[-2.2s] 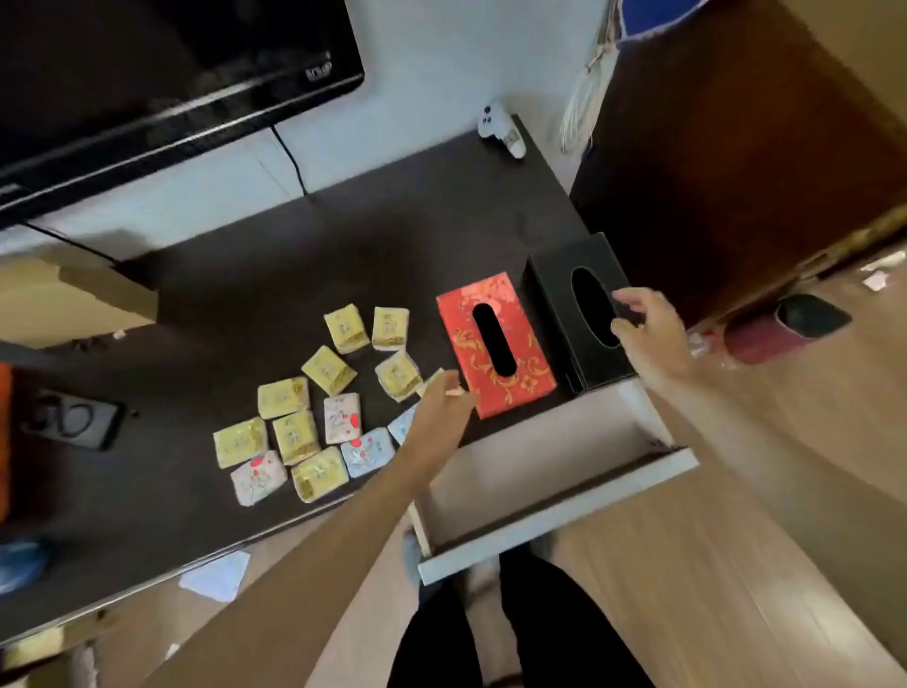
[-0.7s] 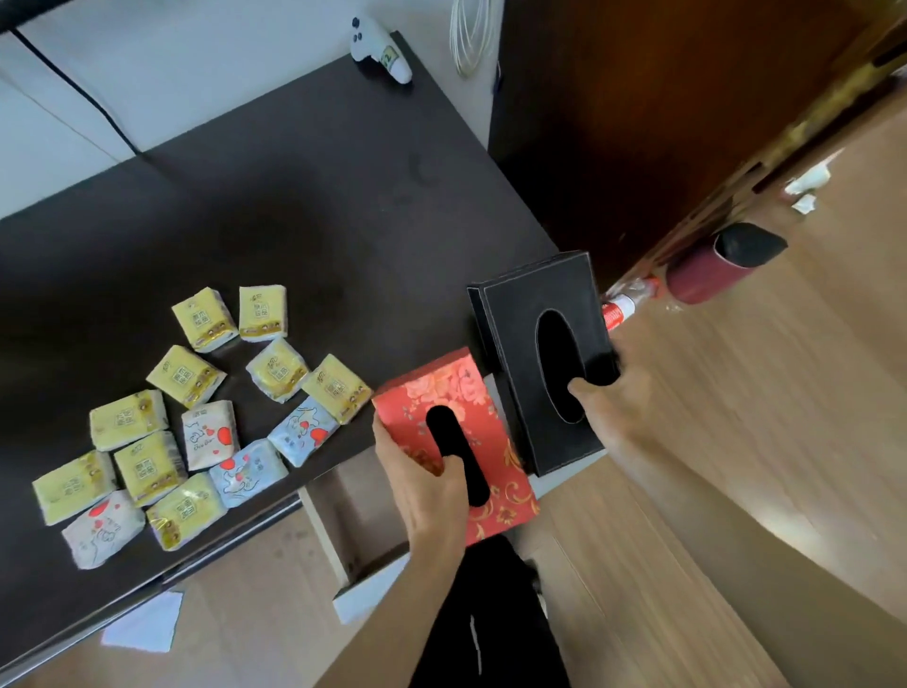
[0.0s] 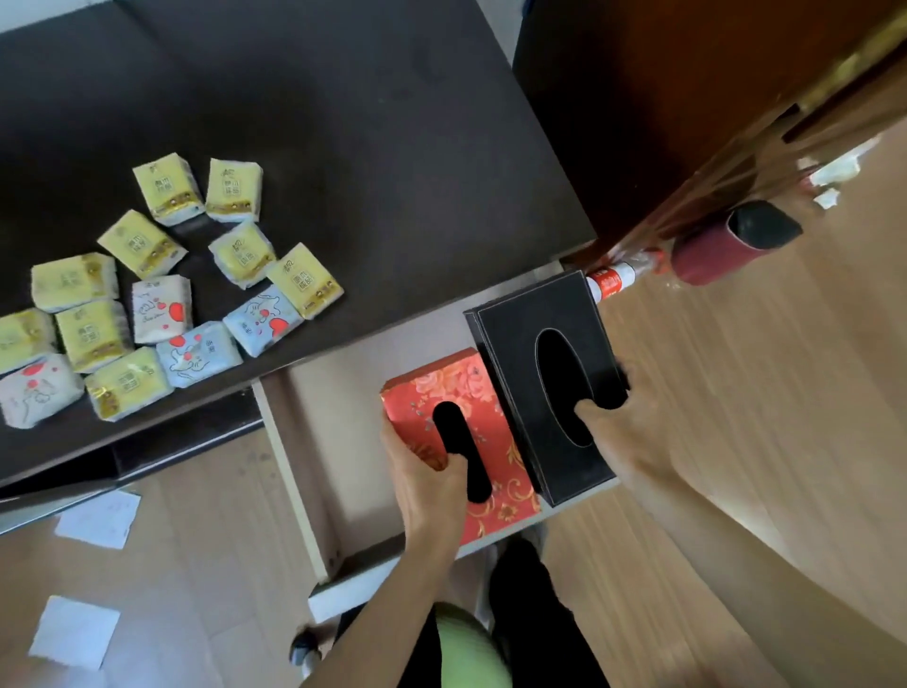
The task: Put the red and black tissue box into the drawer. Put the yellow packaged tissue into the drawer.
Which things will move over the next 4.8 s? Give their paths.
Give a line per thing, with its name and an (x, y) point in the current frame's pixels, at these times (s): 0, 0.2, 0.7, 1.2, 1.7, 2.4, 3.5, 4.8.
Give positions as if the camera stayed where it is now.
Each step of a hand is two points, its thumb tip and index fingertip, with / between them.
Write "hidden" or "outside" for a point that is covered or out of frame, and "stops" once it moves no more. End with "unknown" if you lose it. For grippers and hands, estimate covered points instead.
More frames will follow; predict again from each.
red patterned tissue box: (461, 447) (469, 453) (468, 449) (472, 462) (478, 480) (492, 508) (402, 586) (402, 586)
black leather tissue box: (553, 386) (565, 385) (544, 387) (554, 395) (561, 387) (566, 393) (540, 405) (540, 405)
yellow tissue pack: (305, 279) (305, 279) (305, 279) (305, 279) (305, 279) (305, 279) (310, 275) (257, 330)
yellow tissue pack: (128, 383) (128, 383) (128, 383) (128, 383) (128, 383) (128, 383) (128, 383) (156, 395)
left hand: (460, 451)/(397, 400) (460, 462)/(401, 410) (460, 439)/(397, 396) (452, 399)/(453, 383) (459, 393)/(461, 372) (471, 408)/(473, 382) (214, 380)/(186, 339) (169, 426)/(115, 375)
right hand: (580, 406)/(588, 366) (591, 405)/(592, 369) (572, 409)/(597, 362) (540, 350)/(520, 294) (553, 348)/(521, 298) (557, 360)/(537, 320) (311, 309)/(297, 278) (247, 374)/(226, 316)

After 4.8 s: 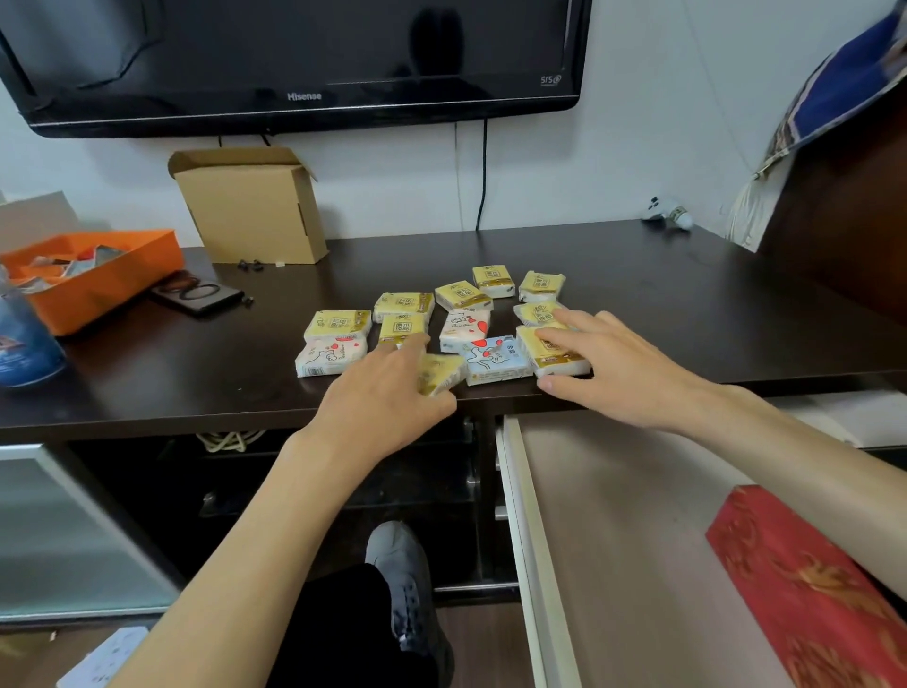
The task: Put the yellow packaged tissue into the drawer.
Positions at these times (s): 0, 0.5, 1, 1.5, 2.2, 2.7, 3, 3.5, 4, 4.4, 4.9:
yellow tissue pack: (553, 350) (634, 372) (675, 491) (667, 508) stops
yellow tissue pack: (439, 373) (542, 392) (573, 452) (601, 506) (612, 507) stops
yellow tissue pack: (402, 329) (402, 329) (402, 329) (402, 329) (402, 329) (402, 329) (402, 329) (413, 330) (417, 302) (600, 367) (652, 383)
yellow tissue pack: (462, 296) (462, 296) (462, 296) (462, 296) (462, 296) (462, 296) (462, 296) (455, 294) (509, 269) (662, 338) (684, 348)
left hand: (450, 390)/(429, 332) (567, 410)/(540, 384) (668, 533)/(609, 479) (602, 542)/(598, 478) (618, 558)/(599, 485) (504, 414)/(510, 383) (404, 311)/(405, 302) (422, 358)/(411, 322) (434, 332)/(403, 271) (626, 398)/(588, 323) (679, 420)/(650, 348)
right hand: (539, 374)/(536, 324) (617, 416)/(631, 357) (658, 529)/(668, 475) (674, 540)/(650, 481) (669, 541)/(642, 474) (607, 354)/(600, 364) (496, 281)/(485, 291) (454, 306)/(471, 304) (503, 280)/(521, 253) (658, 343)/(677, 288) (676, 376)/(673, 327)

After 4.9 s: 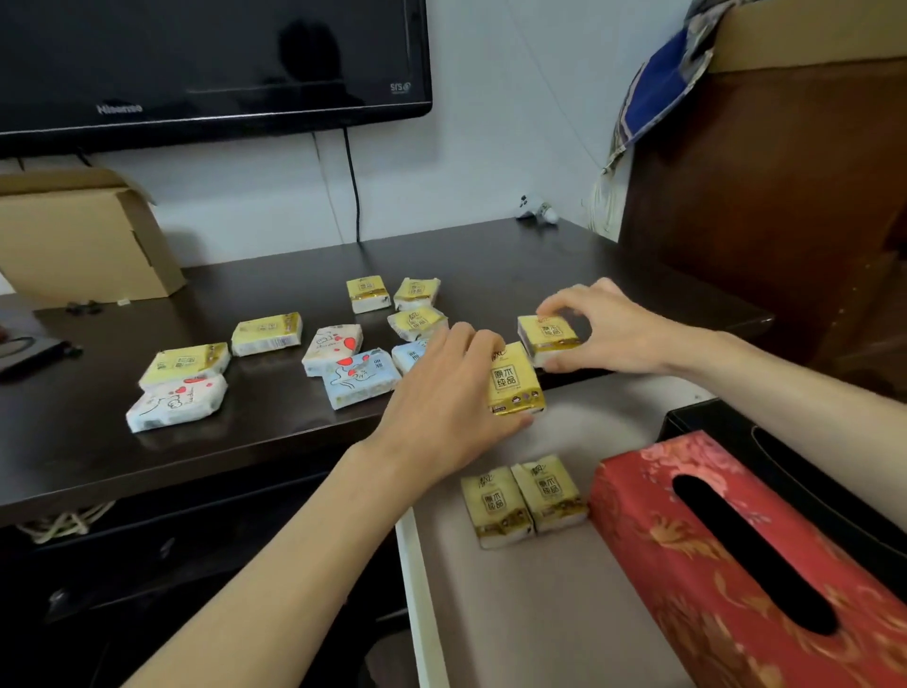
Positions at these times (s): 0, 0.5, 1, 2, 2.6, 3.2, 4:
yellow tissue pack: (512, 379) (522, 519) (539, 590) (544, 592) (539, 584) stops
yellow tissue pack: (548, 338) (589, 471) (592, 556) (598, 570) (591, 563) stops
yellow tissue pack: (266, 333) (266, 333) (266, 333) (266, 333) (266, 333) (275, 330) (408, 305)
yellow tissue pack: (417, 322) (417, 322) (417, 322) (417, 322) (417, 322) (407, 325) (503, 299)
left hand: (537, 411)/(505, 345) (554, 566)/(514, 479) (573, 635)/(516, 548) (548, 588)/(504, 536) (481, 443)/(469, 444) (286, 334)/(281, 319) (424, 324)/(392, 289)
right hand: (541, 366)/(535, 320) (590, 527)/(558, 437) (605, 618)/(594, 544) (581, 580)/(549, 502) (515, 421)/(521, 434) (411, 329)/(422, 339) (488, 315)/(496, 296)

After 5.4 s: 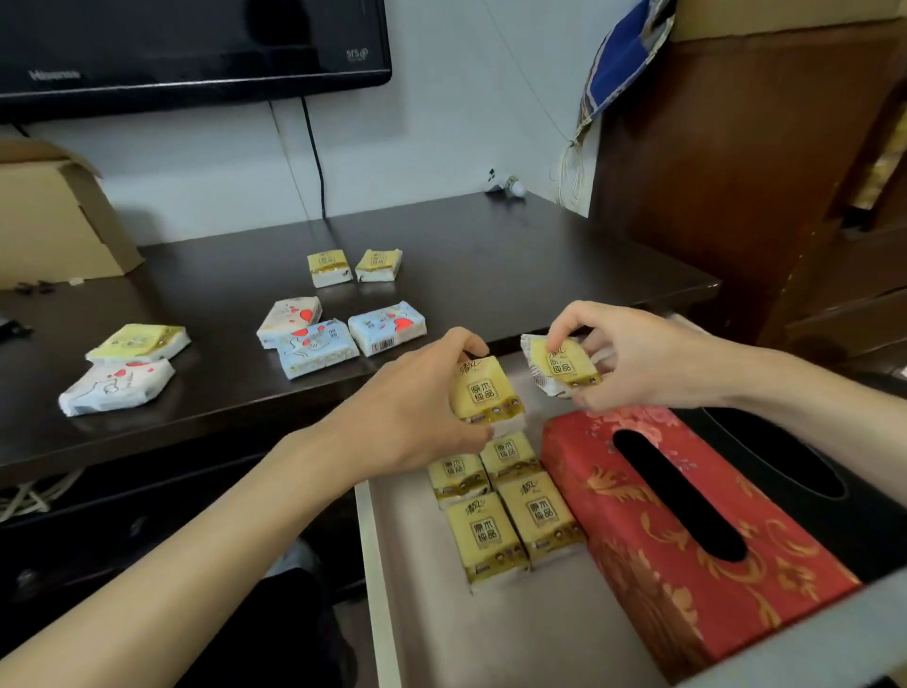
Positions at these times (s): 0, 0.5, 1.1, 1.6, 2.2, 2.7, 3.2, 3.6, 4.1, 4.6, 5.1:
yellow tissue pack: (486, 393) (474, 585) (487, 622) (528, 652) (511, 631) stops
yellow tissue pack: (561, 363) (577, 561) (579, 619) (583, 607) stops
yellow tissue pack: (329, 267) (329, 267) (329, 267) (329, 267) (329, 267) (329, 267) (329, 267) (329, 267) (333, 271) (341, 260) (446, 340)
yellow tissue pack: (378, 264) (378, 264) (378, 264) (378, 264) (378, 264) (378, 264) (378, 264) (378, 264) (378, 266) (385, 256) (503, 345)
left hand: (501, 437)/(491, 356) (501, 654)/(473, 551) outside/(486, 600) outside/(519, 616) (493, 508)/(472, 479) (466, 479)/(451, 460) (388, 380)/(387, 393) (263, 307)/(274, 315) (336, 268)/(324, 224) (349, 273)/(331, 235) (465, 371)/(446, 332)
right hand: (577, 413)/(550, 358) (599, 620)/(547, 527) (597, 634)/(582, 610) (549, 527)/(555, 533) (529, 429)/(488, 429) (525, 428)/(486, 437) (483, 345)/(449, 360) (369, 273)/(351, 277) (374, 282)/(382, 248) (379, 278)/(386, 236) (500, 385)/(487, 311)

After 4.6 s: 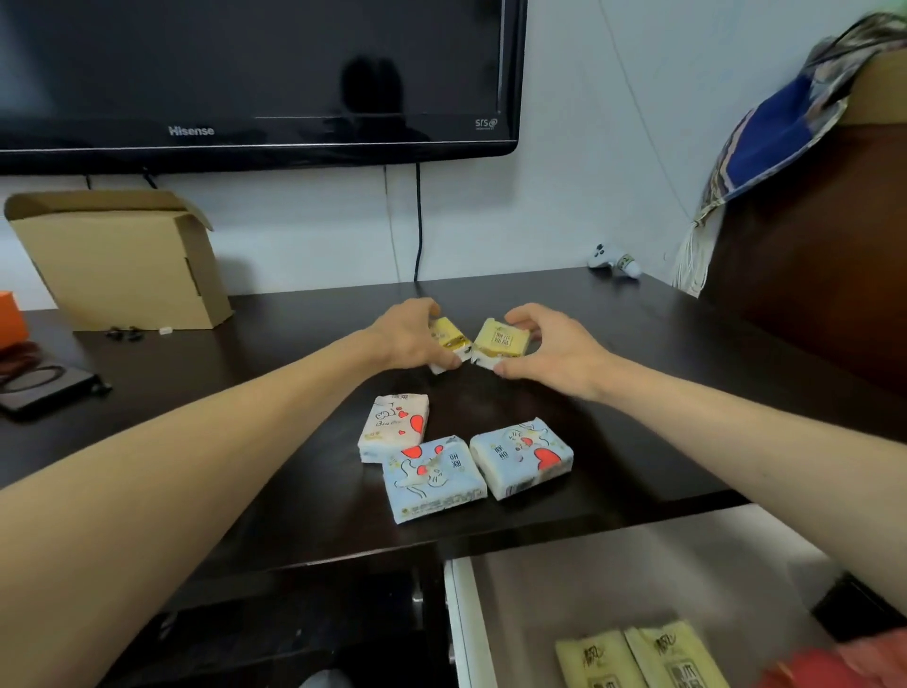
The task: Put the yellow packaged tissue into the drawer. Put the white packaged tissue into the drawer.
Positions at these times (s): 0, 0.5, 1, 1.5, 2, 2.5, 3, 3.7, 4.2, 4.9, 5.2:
yellow tissue pack: (448, 340) (644, 519) (621, 683) (623, 675) (624, 685) stops
yellow tissue pack: (500, 342) (716, 529) (694, 658) (689, 661) (690, 670) (687, 662) stops
yellow tissue pack: (219, 443) (219, 443) (219, 443) (219, 443) (219, 443) (219, 443) (219, 443) (203, 435) (254, 458) (240, 472) (236, 476)
white tissue pack with red hearts: (185, 514) (185, 514) (185, 514) (185, 514) (185, 514) (185, 514) (162, 512) (132, 509) (145, 497) (141, 504) (143, 509)
left hand: (459, 360)/(439, 311) (713, 610)/(644, 506) outside/(630, 643) outside/(624, 622) outside/(622, 654) outside/(597, 585) (238, 480)/(243, 450) (61, 531)/(122, 470) (133, 531)/(131, 447) (133, 551)/(144, 467) (140, 560)/(143, 473)
right hand: (496, 372)/(506, 320) (736, 614)/(696, 475) outside/(664, 595) outside/(648, 590) outside/(651, 601) (709, 650)/(671, 588) (404, 446)/(380, 431) (225, 456)/(223, 431) (316, 454)/(260, 428) (232, 515)/(237, 444) (194, 511)/(234, 422)

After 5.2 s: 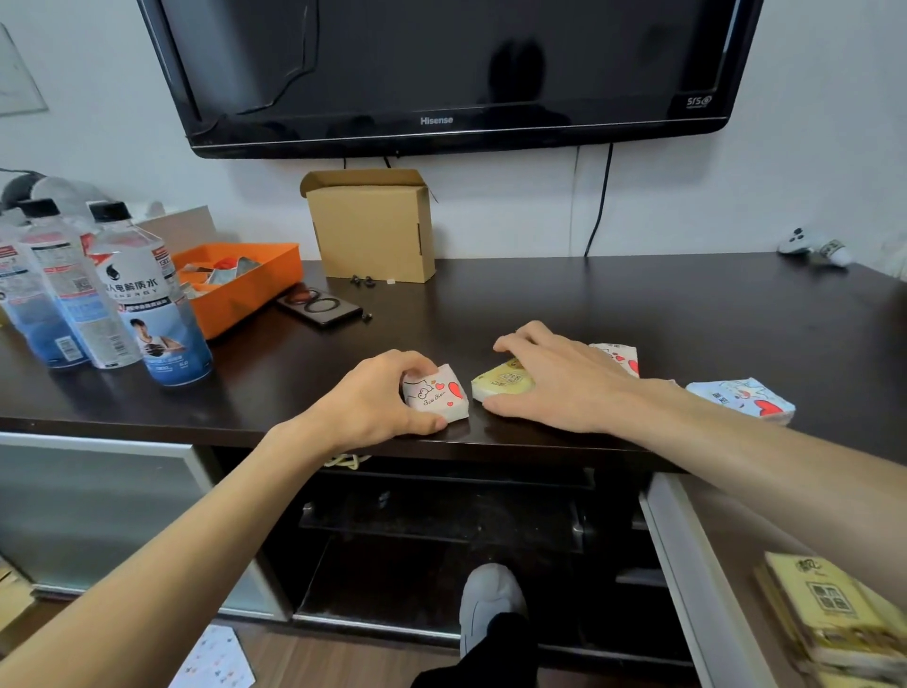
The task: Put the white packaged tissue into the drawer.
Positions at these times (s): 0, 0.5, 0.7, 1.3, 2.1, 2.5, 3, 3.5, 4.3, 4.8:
yellow tissue pack: (502, 380) (502, 390) (512, 389) (559, 375) outside outside outside outside stops
white tissue pack with red hearts: (435, 393) (434, 392) (434, 394) (469, 385) outside outside outside outside stops
pale blue cartoon tissue pack: (647, 410) (647, 410) (647, 410) (647, 410) (647, 410) (647, 410) (647, 410) (663, 403) (694, 423) outside
pale blue cartoon tissue pack: (741, 400) (741, 400) (741, 400) (741, 400) (741, 400) (741, 400) (741, 400) (741, 408) (778, 419) outside
left hand: (443, 423)/(435, 369) (440, 429)/(436, 350) (442, 429)/(436, 353) (481, 425)/(469, 346) outside outside outside (691, 436)/(691, 393) (721, 455)/(698, 411) outside
right hand: (482, 396)/(493, 344) (507, 401)/(522, 386) (483, 381)/(528, 358) (562, 416)/(548, 352) outside outside outside (784, 428)/(746, 406) (775, 452)/(785, 420) outside

